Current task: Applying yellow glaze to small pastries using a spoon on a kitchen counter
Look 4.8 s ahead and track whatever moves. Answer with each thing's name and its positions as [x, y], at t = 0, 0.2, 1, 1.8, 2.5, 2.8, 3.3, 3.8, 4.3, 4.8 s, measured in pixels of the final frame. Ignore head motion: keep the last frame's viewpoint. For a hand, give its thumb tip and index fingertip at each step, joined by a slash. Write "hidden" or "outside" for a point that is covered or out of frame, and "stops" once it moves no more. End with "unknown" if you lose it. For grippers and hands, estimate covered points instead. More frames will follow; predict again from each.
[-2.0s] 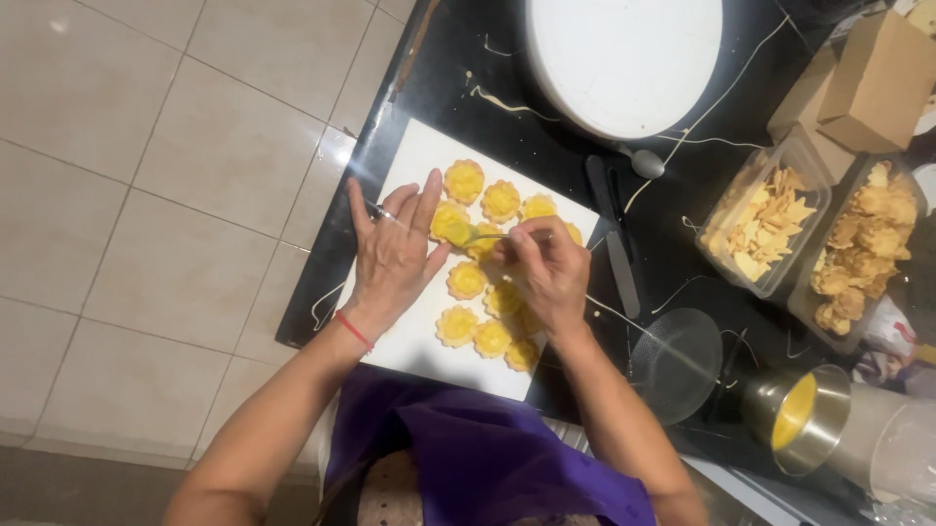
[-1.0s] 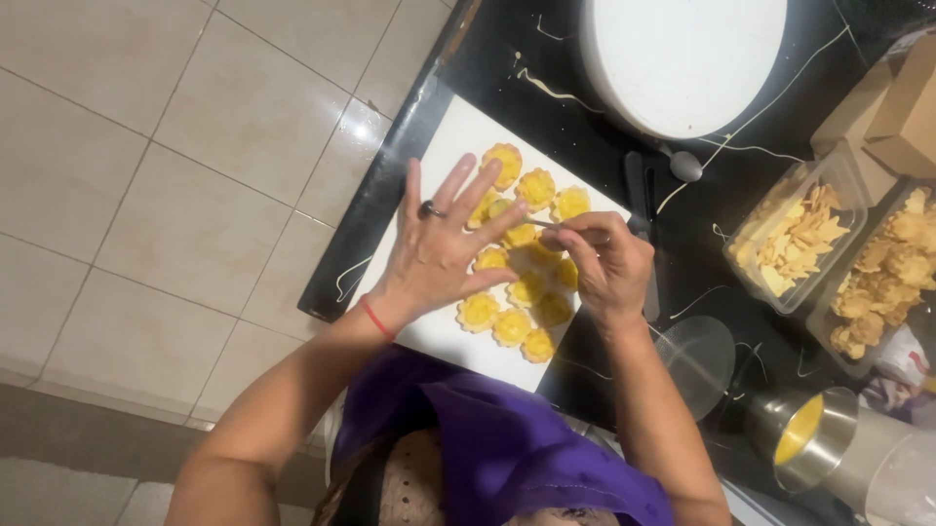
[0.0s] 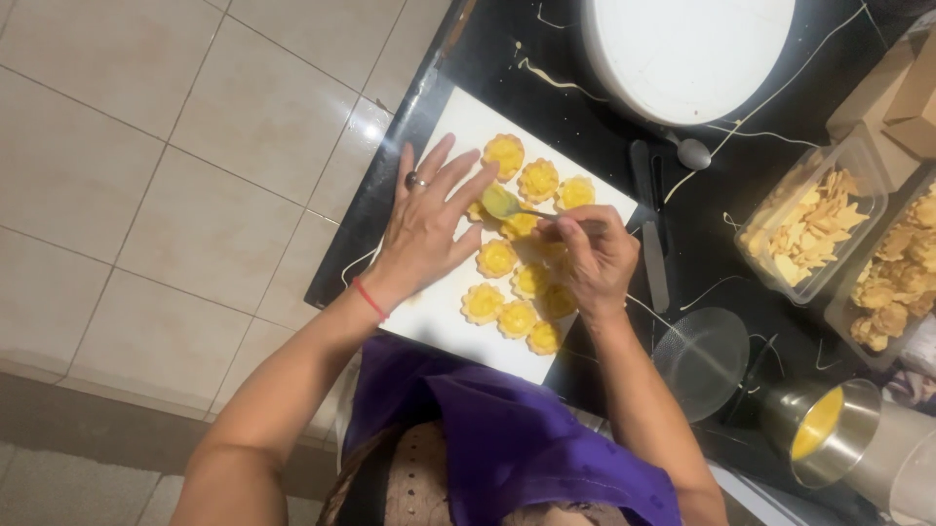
metal glazing spoon: [535, 215] [533, 217] [547, 194] [923, 450] [832, 466] [832, 472] [819, 470] outside [856, 486] [718, 397]
flower-shaped pastry shell: hidden hidden hidden hidden hidden hidden hidden hidden [849, 320] [472, 262]
left hand: [479, 230]/[498, 169] [483, 219]/[501, 152] [475, 220]/[470, 134] [570, 260]/[560, 177] [834, 422]/[785, 381] [843, 419]/[785, 386] [884, 365]/outside [869, 297]/outside [806, 316]/[884, 284] [457, 272]/[487, 267]
right hand: [554, 219]/[555, 218] [550, 216]/[551, 217] [562, 203]/[563, 201] outside [829, 478]/[822, 471] [850, 492]/[833, 480] [851, 499]/[839, 488] outside outside/[884, 514] [778, 407]/[761, 402]

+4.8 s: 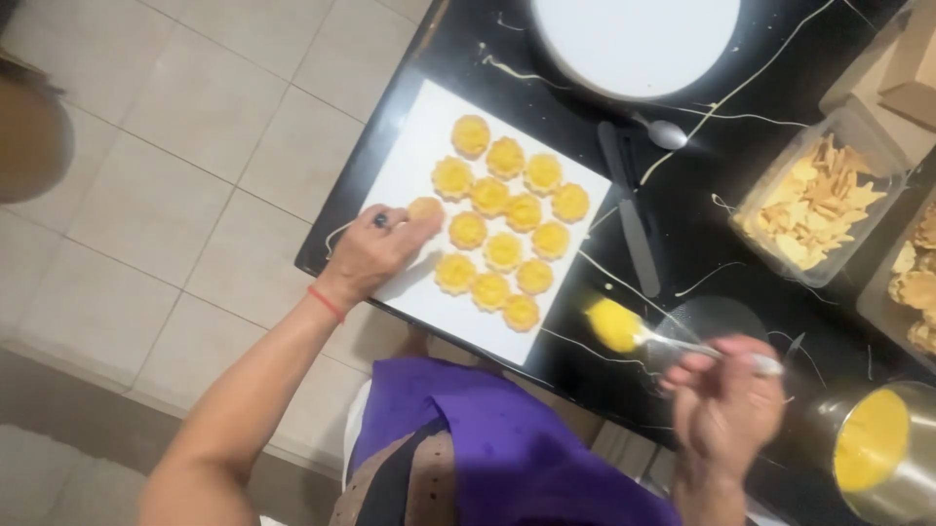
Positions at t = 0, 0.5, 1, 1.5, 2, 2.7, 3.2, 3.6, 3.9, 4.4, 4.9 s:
metal glazing spoon: [676, 343] [491, 221] [483, 213] [469, 228] [459, 210] [454, 205] [449, 190] [465, 193] [661, 213] outside [876, 489]
flower-shaped pastry shell: [424, 213] [408, 201] [407, 198] [407, 198] [423, 209] stops
left hand: [414, 225]/[438, 217] [440, 281]/[441, 209] [446, 270]/[447, 206] [426, 225]/[438, 202] [433, 237]/[427, 173] [427, 229]/[412, 155] [422, 230]/[405, 151] [420, 229]/[401, 149] [424, 235]/[405, 165] [709, 372]/[732, 276] [875, 438]/[815, 374]
right hand: [738, 348]/[723, 346] [521, 216]/[516, 216] [511, 205]/[505, 204] [491, 225]/[492, 228] [475, 210]/[478, 211] [479, 194]/[476, 200] [466, 188]/[463, 191] [473, 187]/[475, 187] [728, 219]/[720, 219] outside [883, 502]/[873, 493]

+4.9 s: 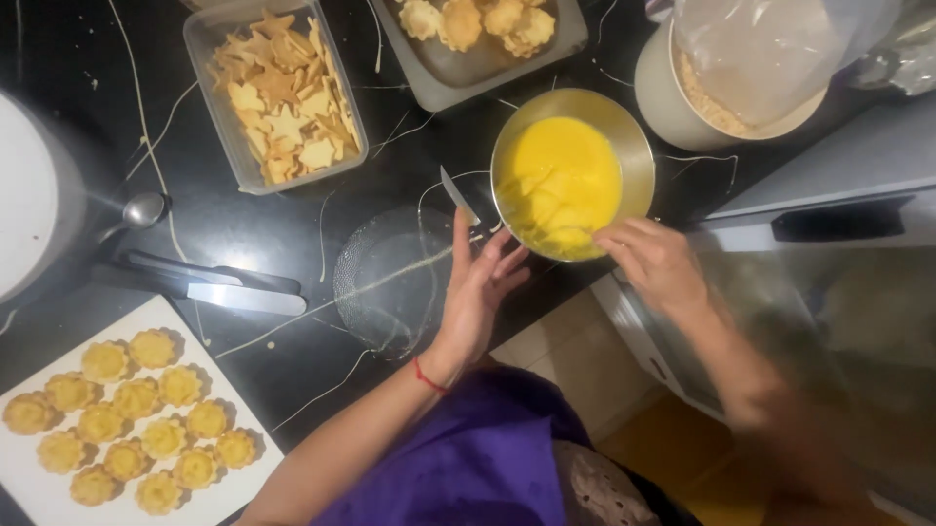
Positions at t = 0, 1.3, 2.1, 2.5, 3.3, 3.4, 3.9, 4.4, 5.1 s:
metal glazing spoon: [588, 234] [605, 200] outside outside outside outside outside outside outside
flower-shaped pastry shell: hidden [221, 202] outside outside outside outside outside outside outside
left hand: [491, 245]/[457, 214] [279, 225]/[207, 178] outside outside outside outside outside outside outside
right hand: [599, 240]/[593, 237] [658, 194]/[649, 194] outside/[128, 517] outside outside outside outside outside outside

